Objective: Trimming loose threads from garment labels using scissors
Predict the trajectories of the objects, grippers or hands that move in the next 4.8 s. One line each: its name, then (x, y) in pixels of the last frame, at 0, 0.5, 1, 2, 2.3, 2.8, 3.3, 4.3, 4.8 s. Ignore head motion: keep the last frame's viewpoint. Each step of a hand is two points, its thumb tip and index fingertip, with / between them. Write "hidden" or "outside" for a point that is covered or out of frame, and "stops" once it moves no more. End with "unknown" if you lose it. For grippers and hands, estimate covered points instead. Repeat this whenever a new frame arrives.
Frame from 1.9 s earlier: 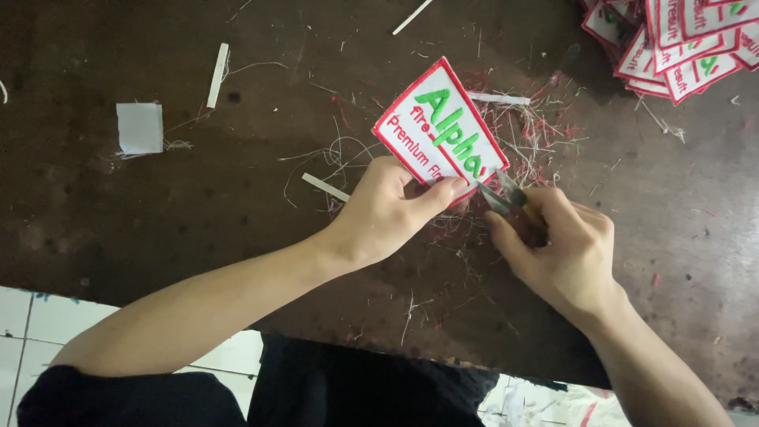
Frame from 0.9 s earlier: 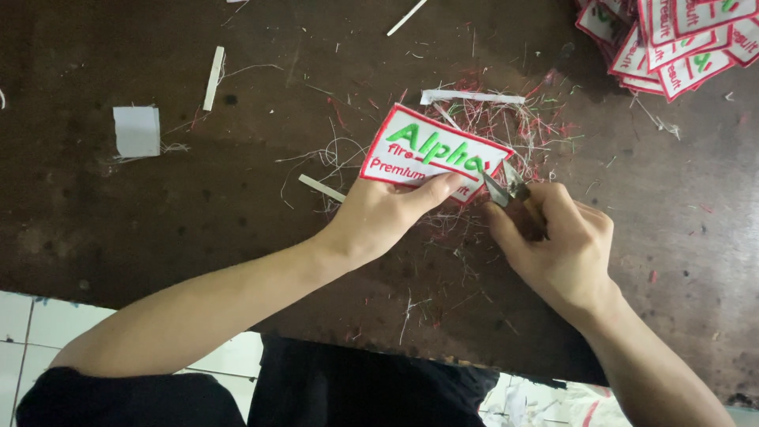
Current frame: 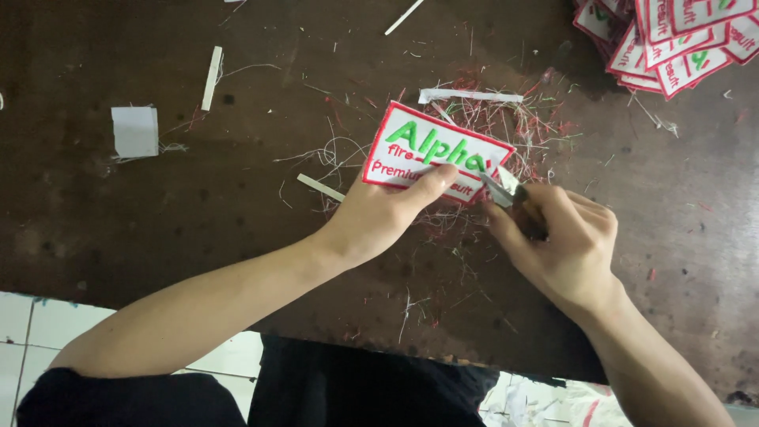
white embroidered Alpha label with red border: (435, 153) (437, 154) (437, 159) (425, 142) (427, 144) (432, 149) (428, 145) (435, 151) (448, 165)
metal thread snips: (515, 200) (516, 200) (515, 200) (515, 197) (515, 197) (520, 198) (519, 197) (520, 201) (532, 219)
left hand: (451, 174)/(462, 176) (453, 175)/(467, 167) (453, 176)/(467, 172) (430, 143)/(437, 179) (429, 146)/(451, 157) (434, 148)/(460, 163) (432, 148)/(451, 170) (439, 156)/(456, 167) (456, 176)/(471, 185)
right hand: (491, 206)/(528, 216) (491, 203)/(526, 209) (492, 199)/(524, 211) (491, 206)/(517, 186) (490, 205)/(517, 186) (493, 203)/(521, 185) (491, 203)/(522, 187) (499, 204)/(517, 195) (494, 206)/(505, 209)

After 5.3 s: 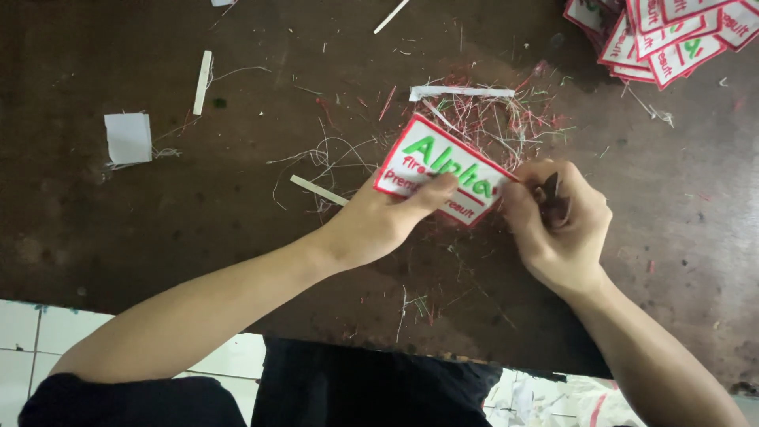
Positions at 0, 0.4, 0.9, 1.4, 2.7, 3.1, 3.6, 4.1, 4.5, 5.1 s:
white embroidered Alpha label with red border: (445, 170) (470, 159) (482, 163) (483, 159) (470, 148) (474, 151) (475, 152) (476, 148) (470, 139) (470, 135)
metal thread snips: (551, 202) (584, 189) (599, 176) (505, 205) (494, 189) (490, 191) (488, 195) (493, 196) stops
left hand: (452, 181)/(474, 187) (398, 134)/(463, 167) (440, 174)/(469, 169) (437, 187)/(457, 162) (443, 173)/(451, 173) (445, 181)/(456, 177) (446, 180)/(459, 164) (442, 178)/(454, 159) (439, 174)/(449, 152) (439, 171)/(447, 169)
right hand: (511, 181)/(519, 188) (548, 161)/(537, 184) (561, 153)/(550, 166) (483, 207)/(500, 169) (478, 202)/(502, 179) (477, 203)/(495, 200) (477, 213)/(492, 202) (482, 210)/(496, 205) (477, 210)/(498, 202) (483, 206)/(492, 196)

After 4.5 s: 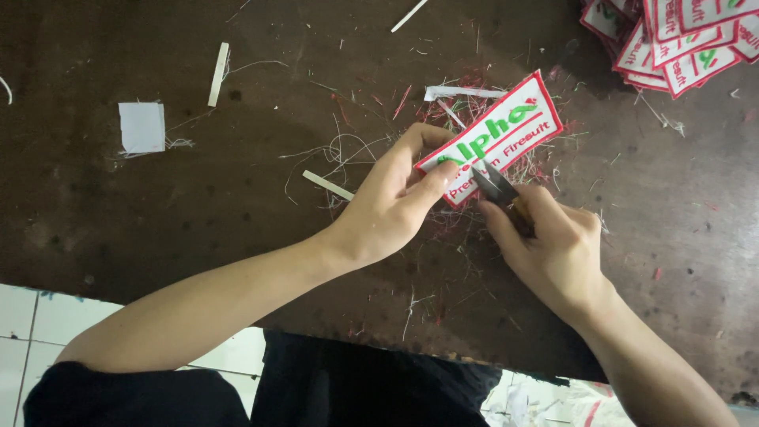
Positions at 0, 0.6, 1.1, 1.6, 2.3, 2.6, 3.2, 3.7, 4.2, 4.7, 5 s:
white embroidered Alpha label with red border: (490, 139) (490, 135) (501, 141) (488, 152) (462, 164) (466, 166) (466, 173) (463, 173) (468, 171) stops
metal thread snips: (508, 198) (506, 193) (500, 196) (499, 196) (520, 183) (519, 182) (513, 189) (510, 191) (520, 194) (512, 196) (503, 195)
left hand: (458, 172)/(467, 151) (458, 169)/(464, 168) (472, 182)/(479, 169) (469, 185)/(471, 169) (457, 170)/(480, 142) (463, 179)/(481, 158) (469, 179)/(487, 168) (468, 179)/(480, 171) (465, 174)/(480, 164) (467, 176)/(488, 175) (467, 184)/(485, 187)
right hand: (488, 210)/(510, 203) (495, 206)/(504, 197) (487, 214)/(503, 195) (494, 211)/(501, 200) (501, 194)/(524, 185) (499, 194)/(526, 185) (505, 200)/(515, 209) (501, 203)/(517, 212) (502, 203)/(524, 207) (491, 205)/(522, 207) (490, 207)/(516, 209)

